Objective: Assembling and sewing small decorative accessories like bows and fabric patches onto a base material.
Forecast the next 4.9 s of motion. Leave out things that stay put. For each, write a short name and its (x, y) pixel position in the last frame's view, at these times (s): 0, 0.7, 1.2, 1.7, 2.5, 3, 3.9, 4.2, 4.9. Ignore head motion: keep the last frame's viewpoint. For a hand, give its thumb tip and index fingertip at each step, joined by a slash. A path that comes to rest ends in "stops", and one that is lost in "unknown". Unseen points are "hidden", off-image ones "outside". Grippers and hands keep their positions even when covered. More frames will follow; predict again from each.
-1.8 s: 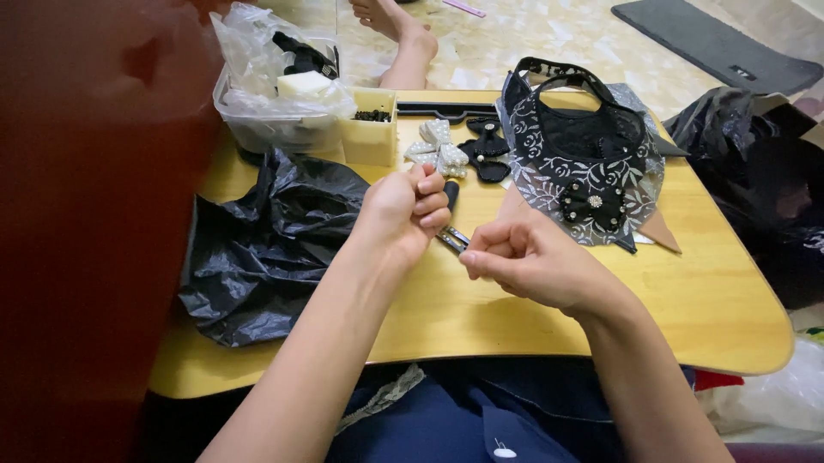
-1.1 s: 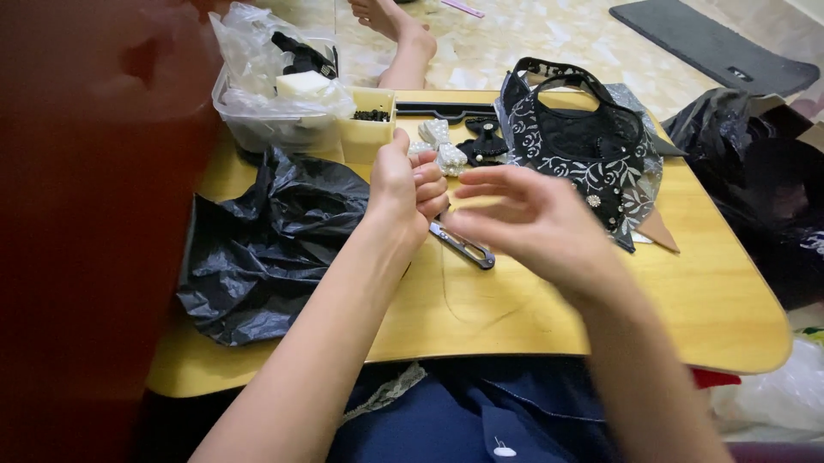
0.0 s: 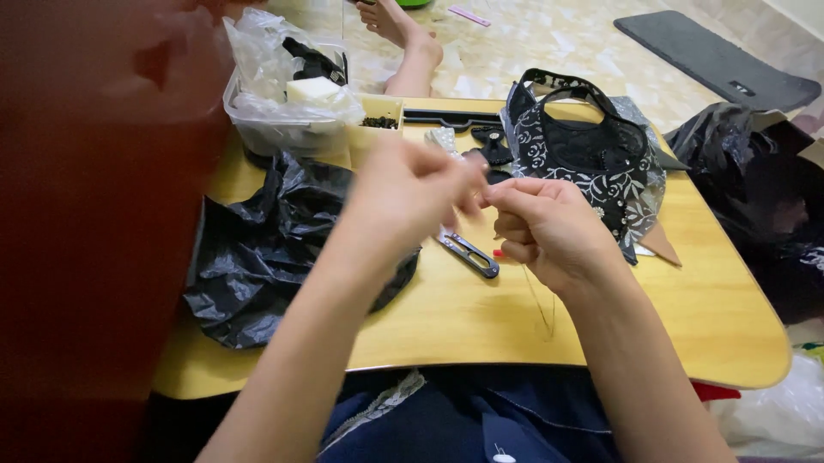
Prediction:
metal thread snips with black handle: (469, 253) (469, 253) (469, 253) (468, 250) (470, 195) (439, 224) (437, 228) (462, 220) (483, 198)
needle with black thread: (541, 309) (528, 317) (487, 335) (452, 351) (454, 351) (431, 354) (430, 356) (430, 355) (467, 329)
left hand: (477, 161)/(479, 200) (433, 169)/(447, 176) (424, 184)/(430, 187) (423, 196)/(426, 200) (410, 201)/(420, 184) (402, 210)/(416, 186) (404, 215)/(418, 187) (405, 213)/(418, 185) (375, 158)/(370, 129)
right hand: (485, 199)/(479, 205) (470, 218)/(462, 224) (469, 252)/(458, 262) (462, 239)/(466, 222) (481, 175)/(463, 179) (435, 202)/(436, 250) (427, 212)/(437, 252) (450, 196)/(450, 240) (517, 196)/(506, 187)

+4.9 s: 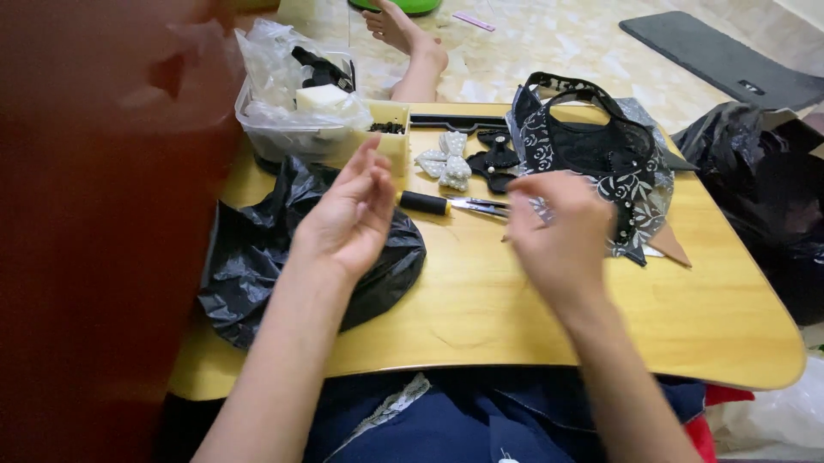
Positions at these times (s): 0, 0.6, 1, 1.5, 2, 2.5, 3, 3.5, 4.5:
needle with black thread: (472, 334) (500, 313) (486, 309) (465, 302) (437, 293) (454, 305) (483, 317) (461, 346) (492, 319)
left hand: (378, 165)/(373, 135) (348, 160)/(351, 150) (328, 164)/(325, 150) (334, 157)/(319, 130) (427, 170)/(401, 99) (439, 192)/(423, 125) (426, 210)/(430, 228) (424, 189)/(433, 191) (466, 225)/(475, 233)
right hand: (520, 200)/(508, 191) (541, 210)/(537, 211) (604, 157)/(595, 162) (663, 153)/(667, 162) (454, 179)/(446, 150) (441, 197)/(437, 181) (481, 190)/(482, 200) (471, 221)/(472, 231) (503, 187)/(501, 195)

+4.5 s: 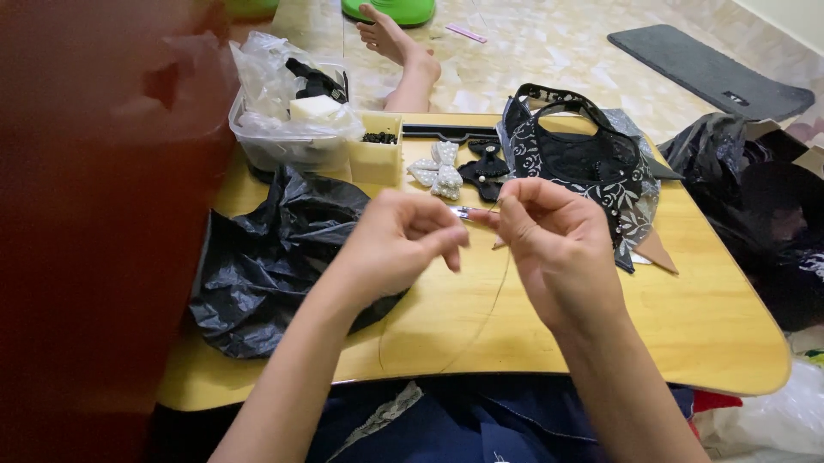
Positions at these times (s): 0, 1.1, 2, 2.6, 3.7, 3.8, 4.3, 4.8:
needle with black thread: (484, 324) (483, 310) (470, 234) hidden (481, 201) (480, 200) hidden hidden
left hand: (459, 232)/(468, 240) (472, 188)/(466, 180) (375, 271)/(377, 274) (345, 225)/(350, 229) (362, 193)/(362, 198) (365, 191)/(365, 196) (367, 188)/(370, 194) (397, 164)/(410, 159)
right hand: (494, 196)/(492, 203) (467, 194)/(463, 195) (703, 118)/(694, 136) (721, 133)/(706, 149) (697, 151)/(684, 170) (694, 153)/(683, 173) (690, 154)/(679, 174) (591, 154)/(589, 156)

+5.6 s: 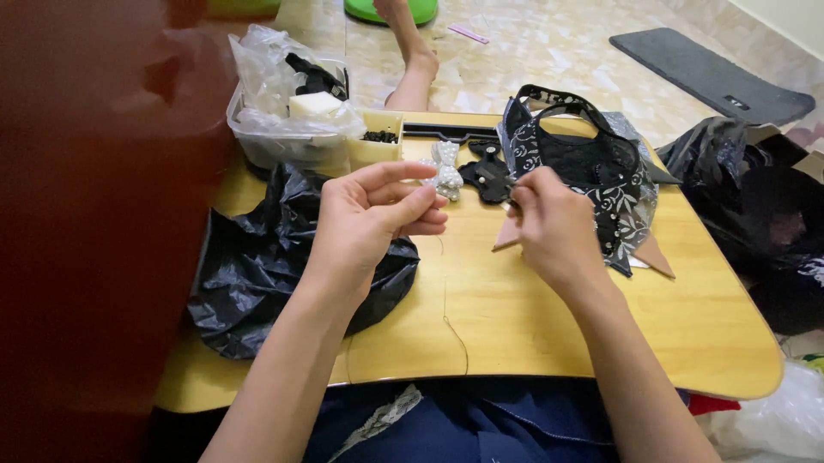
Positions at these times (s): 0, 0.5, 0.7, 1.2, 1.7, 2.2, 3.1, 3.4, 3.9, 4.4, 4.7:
metal thread snips with black handle: (510, 206) (476, 211) (479, 210) (497, 206) (478, 217) (497, 208) (481, 226) stops
needle with black thread: (451, 328) (447, 326) (447, 326) (447, 328) (447, 326) (447, 326) (534, 280) hidden hidden hidden (632, 338)
left hand: (430, 188)/(430, 169) (441, 195)/(432, 180) (435, 191)/(426, 180) (445, 198)/(431, 187) (445, 196)/(428, 187) (444, 199)/(428, 189) (534, 141)/(534, 131) (472, 223)/(475, 215) (376, 244)/(386, 237) (340, 223)/(341, 224) (342, 215)/(342, 216)
right hand: (518, 193)/(512, 201) (482, 194)/(466, 230) (486, 192)/(471, 228) (500, 176)/(475, 218) (481, 199)/(469, 232) (497, 183)/(484, 217) (558, 169)/(533, 186) (714, 164)/(705, 175) (689, 172)/(686, 189) (688, 165)/(676, 191) (673, 184)/(658, 200)

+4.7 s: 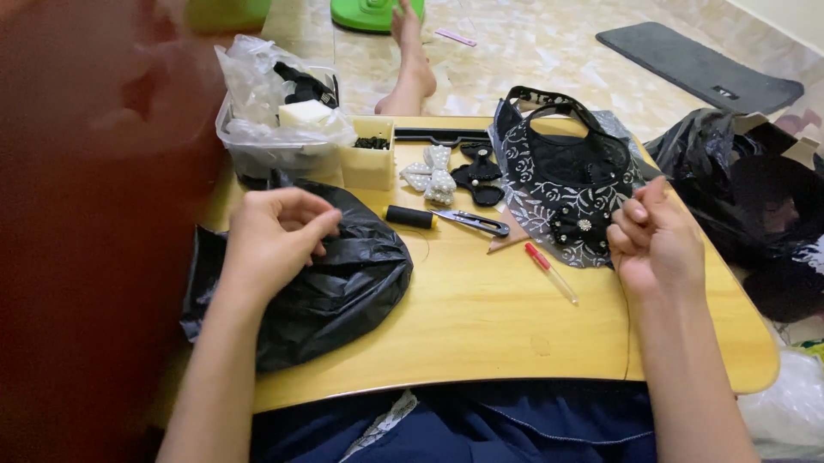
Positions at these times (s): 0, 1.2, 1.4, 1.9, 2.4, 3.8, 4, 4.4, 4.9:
needle with black thread: (628, 328) (551, 234) (508, 231) (490, 270) (471, 311) (532, 323) (519, 308) (504, 292) (545, 329)
black fabric bow with beaded edges: hidden hidden hidden hidden (329, 251) (443, 192) (450, 187) (449, 182) (358, 160)
small black plastic bag: (319, 280) (319, 280) (319, 280) (314, 277) (318, 260) (249, 272) stops
left hand: (334, 217)/(334, 219) (501, 262)/(503, 276) (410, 237)/(417, 256) (280, 255)/(275, 267) (305, 228)/(309, 221) (420, 219)/(435, 207) (405, 202)/(382, 137) (420, 189)/(437, 197) (332, 171)/(351, 175)
right hand: (663, 174)/(648, 190) (588, 143)/(574, 167) (638, 163)/(636, 171) (491, 216)/(479, 222) (412, 210)/(406, 230) (502, 173)/(484, 184) (492, 178)/(472, 183) (494, 179)/(472, 184) (509, 223)/(514, 220)

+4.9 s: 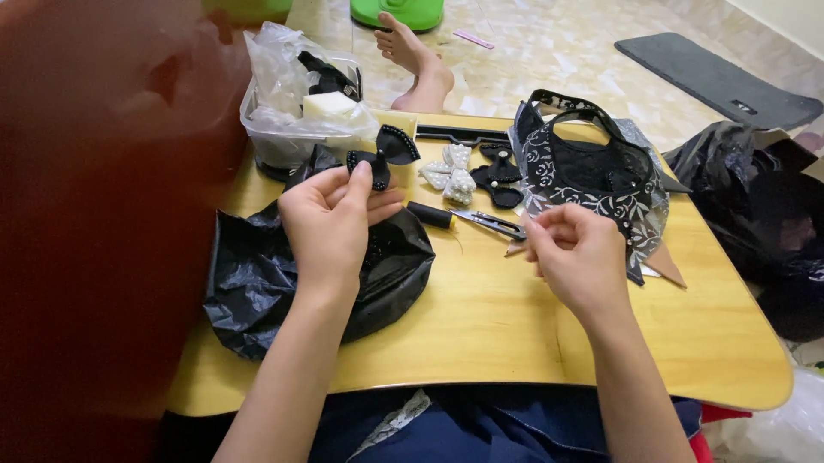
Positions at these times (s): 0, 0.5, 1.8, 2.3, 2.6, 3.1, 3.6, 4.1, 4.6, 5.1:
black fabric bow with beaded edges: (382, 157) (409, 170) (480, 179) (477, 181) (470, 193) (472, 194) (476, 194) (466, 231) (470, 226) (474, 231)
left hand: (358, 167)/(375, 171) (387, 175)/(398, 176) (441, 168)/(449, 182) (428, 163)/(449, 187) (443, 194)/(437, 208) (442, 198)/(439, 208) (441, 193)/(445, 198) (445, 217)/(443, 221) (453, 208)/(458, 209) (455, 200)/(459, 198)
right hand: (528, 227)/(532, 224) (553, 221)/(549, 221) (498, 167)/(486, 176) (496, 172)/(484, 175) (483, 182)/(477, 185) (482, 189)/(477, 190) (485, 188)/(481, 188) (478, 191)/(470, 201) (482, 189)/(474, 195) (484, 180)/(474, 190)

